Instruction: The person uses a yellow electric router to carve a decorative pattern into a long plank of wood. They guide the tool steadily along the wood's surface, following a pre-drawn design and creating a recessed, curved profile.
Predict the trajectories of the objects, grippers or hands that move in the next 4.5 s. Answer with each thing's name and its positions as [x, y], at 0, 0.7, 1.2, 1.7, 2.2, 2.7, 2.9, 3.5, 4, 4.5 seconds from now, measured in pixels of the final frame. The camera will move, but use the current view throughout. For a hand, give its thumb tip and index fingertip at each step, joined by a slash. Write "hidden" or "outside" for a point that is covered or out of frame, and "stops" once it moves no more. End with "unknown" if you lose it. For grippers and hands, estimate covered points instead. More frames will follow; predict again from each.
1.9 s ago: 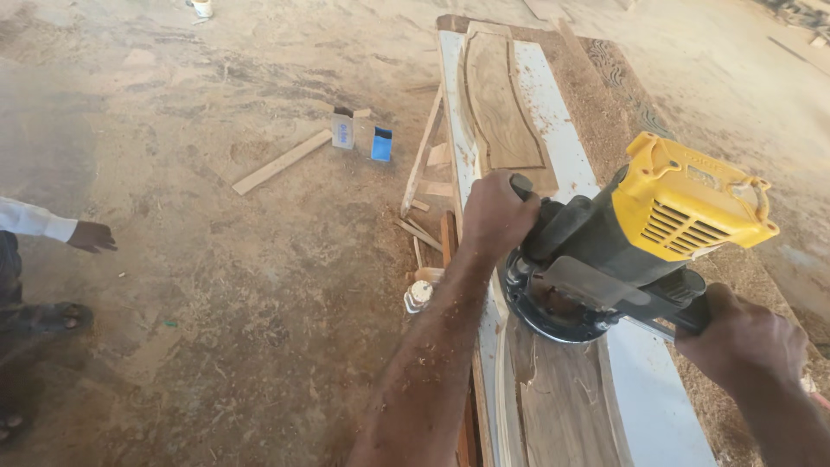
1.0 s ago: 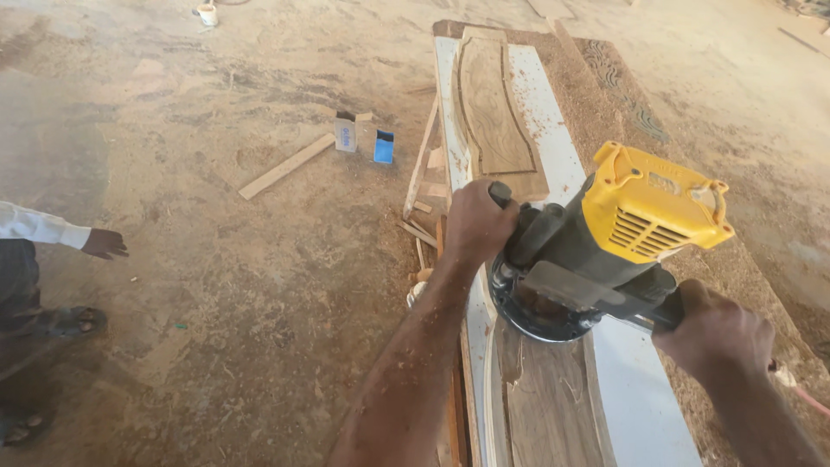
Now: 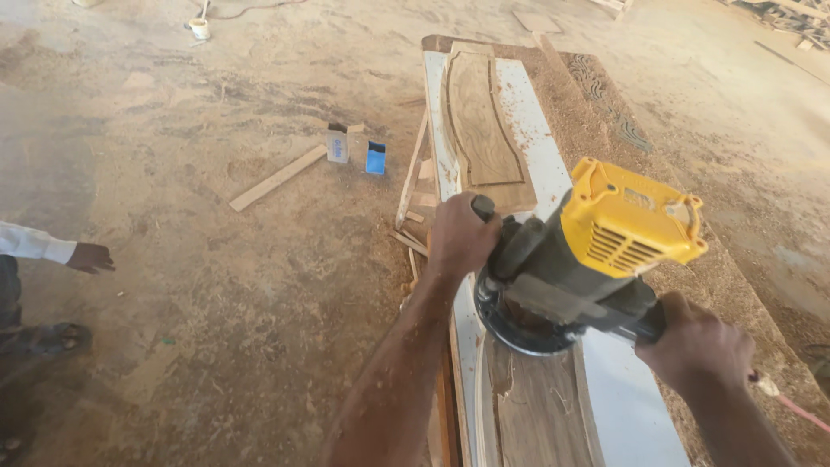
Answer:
yellow and black electric router: [577, 257] [575, 251] [578, 261] [574, 254] [574, 249] [573, 245] [594, 264] [594, 284] [591, 267] [582, 267]
left hand: [493, 213]/[483, 221] [493, 213]/[484, 218] [495, 222]/[486, 233] [494, 219]/[484, 227] [494, 213]/[483, 220] [492, 204]/[482, 212] [502, 224]/[491, 225] [494, 237]/[486, 244] [491, 224]/[479, 224] [489, 223]/[479, 226]
right hand: [642, 328]/[662, 318] [642, 326]/[659, 313] [646, 333]/[667, 330] [649, 330]/[665, 327] [645, 327]/[663, 317] [647, 319]/[659, 310] [661, 347]/[681, 342] [664, 374]/[684, 367] [662, 351]/[683, 344] [659, 348]/[675, 340]

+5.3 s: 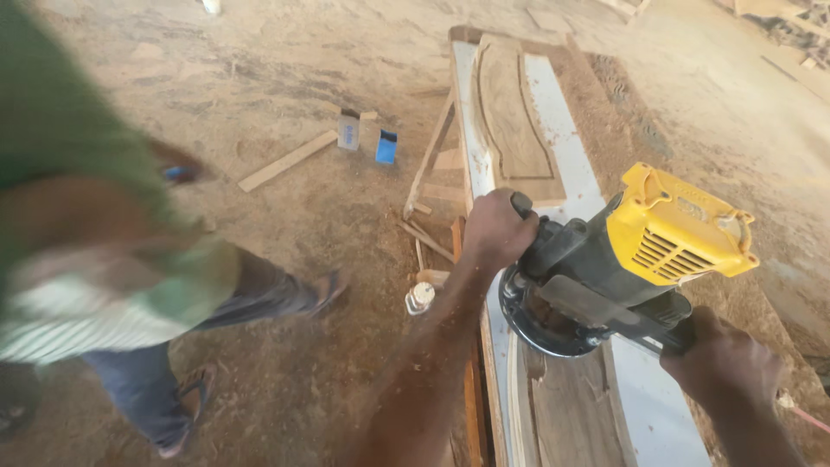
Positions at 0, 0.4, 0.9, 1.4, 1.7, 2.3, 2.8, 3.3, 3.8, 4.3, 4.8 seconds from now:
yellow and black electric router: [615, 261] [603, 264] [596, 259] [605, 269] [604, 248] [607, 255] [608, 248] [606, 240] [605, 246] [593, 258] [537, 291]
left hand: [535, 215]/[522, 213] [521, 217]/[509, 209] [518, 216]/[507, 210] [519, 218]/[506, 217] [523, 206]/[512, 206] [519, 207]/[511, 210] [517, 207]/[506, 206] [520, 200]/[511, 199] [516, 209]/[509, 207] [509, 210]/[499, 206] [475, 230]/[467, 227]
right hand: [672, 347]/[694, 335] [658, 345]/[681, 338] [655, 343]/[676, 340] [667, 348]/[690, 357] [661, 335]/[683, 327] [669, 334]/[692, 335] [666, 335]/[692, 330] [658, 329]/[684, 322] [675, 333]/[693, 340] [659, 340]/[681, 338] [626, 377]/[636, 352]

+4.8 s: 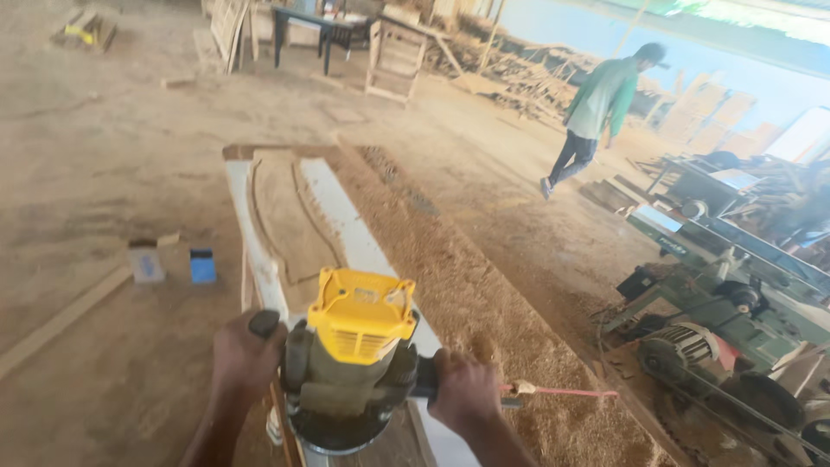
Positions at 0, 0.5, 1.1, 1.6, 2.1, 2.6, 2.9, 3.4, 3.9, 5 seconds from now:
yellow and black electric router: [354, 357] [354, 359] [364, 346] [394, 315] [408, 318] [399, 317] [395, 316] [392, 315] [391, 315] [377, 332]
left hand: [282, 327]/[275, 327] [281, 330]/[271, 325] [286, 322]/[277, 314] [300, 307]/[290, 304] [313, 306]/[305, 303] [308, 304]/[300, 303] [301, 303]/[295, 302] [298, 304]/[291, 303] [296, 305]/[290, 305] [276, 317]/[271, 319]
right hand: [443, 394]/[444, 370] [433, 382]/[434, 368] [442, 375]/[443, 356] [460, 356]/[473, 343] [470, 363]/[485, 349] [466, 369]/[478, 357] [462, 369]/[478, 357] [463, 369]/[476, 358] [462, 374]/[475, 359] [446, 378]/[457, 341]

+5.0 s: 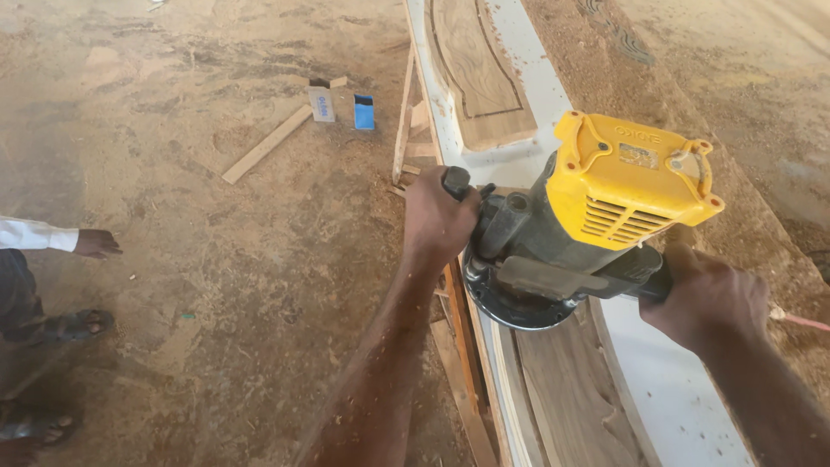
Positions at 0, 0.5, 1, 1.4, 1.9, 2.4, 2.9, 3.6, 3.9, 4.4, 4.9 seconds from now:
yellow and black electric router: [575, 224] [577, 229] [569, 231] [563, 223] [562, 222] [560, 218] [546, 213] [502, 213] [495, 211] [495, 213] [502, 215]
left hand: [471, 192]/[463, 192] [471, 196]/[462, 194] [456, 199]/[449, 199] [447, 198]/[441, 197] [445, 198]/[436, 204] [439, 200]/[434, 207] [429, 196]/[424, 203] [401, 198]/[396, 206] [401, 195]/[391, 209] [404, 195]/[394, 204] [409, 197]/[399, 205]
right hand: [646, 289]/[670, 251] [648, 290]/[671, 283] [641, 272]/[662, 275] [640, 272]/[653, 256] [643, 262]/[646, 243] [641, 260]/[644, 236] [632, 253]/[636, 238] [601, 263]/[610, 246] [597, 260]/[605, 240] stops

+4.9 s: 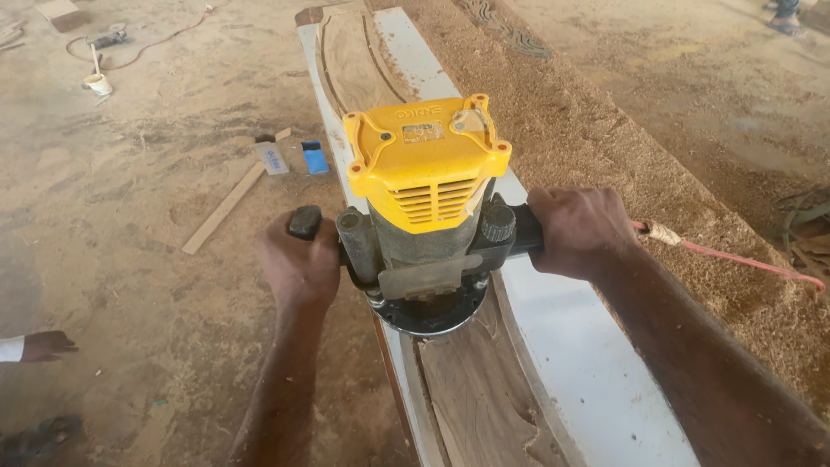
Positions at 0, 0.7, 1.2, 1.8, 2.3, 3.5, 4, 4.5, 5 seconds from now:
yellow and black electric router: [428, 222] [436, 223] [443, 223] [446, 224] [448, 223] [460, 220] [447, 214] [402, 219] [419, 225]
left hand: [324, 224]/[318, 235] [336, 223]/[329, 232] [338, 218]/[333, 225] [341, 219]/[336, 221] [345, 218]/[339, 223] [356, 212]/[353, 214] [345, 205]/[339, 207] [312, 211]/[312, 220] [322, 219]/[321, 229]
right hand: [544, 243]/[545, 218] [550, 241]/[551, 219] [552, 238]/[552, 219] [552, 235]/[548, 216] [553, 231]/[550, 216] [559, 230]/[555, 212] [544, 234]/[544, 215] [504, 242]/[507, 216] [525, 253]/[526, 233]

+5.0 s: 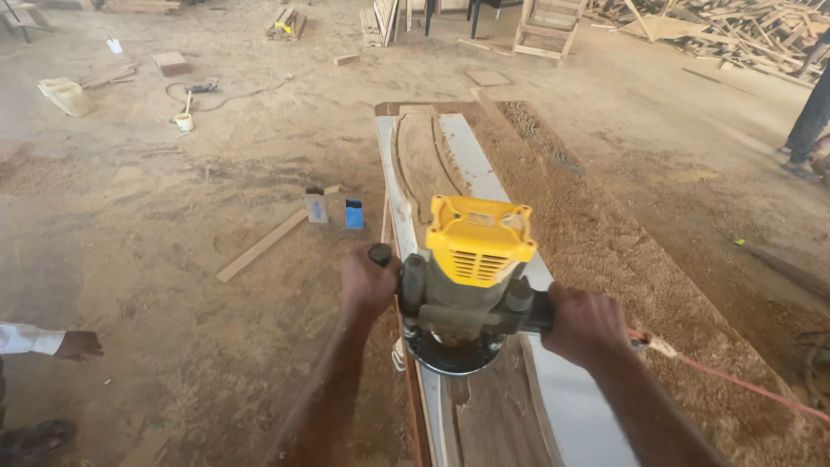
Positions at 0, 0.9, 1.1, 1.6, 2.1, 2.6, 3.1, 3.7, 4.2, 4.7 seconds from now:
yellow and black electric router: [468, 283] [513, 306] [514, 306] [505, 310] [498, 314] [501, 310] [508, 303] [513, 290] [503, 281] [503, 292]
left hand: [394, 261]/[391, 268] [420, 279]/[413, 277] [422, 278]/[413, 277] [408, 288]/[404, 294] [391, 295]/[384, 308] [381, 311]/[378, 325] [381, 326]/[382, 336] [394, 316]/[393, 323] [390, 291]/[384, 297] [381, 305]/[380, 313]
right hand: [552, 327]/[556, 310] [592, 354]/[605, 340] [598, 366]/[610, 350] [592, 365]/[603, 348] [577, 347]/[582, 329] [589, 328]/[599, 332] [573, 306]/[570, 281] [568, 300]/[559, 262] [581, 311]/[585, 293] [584, 314]/[591, 298]

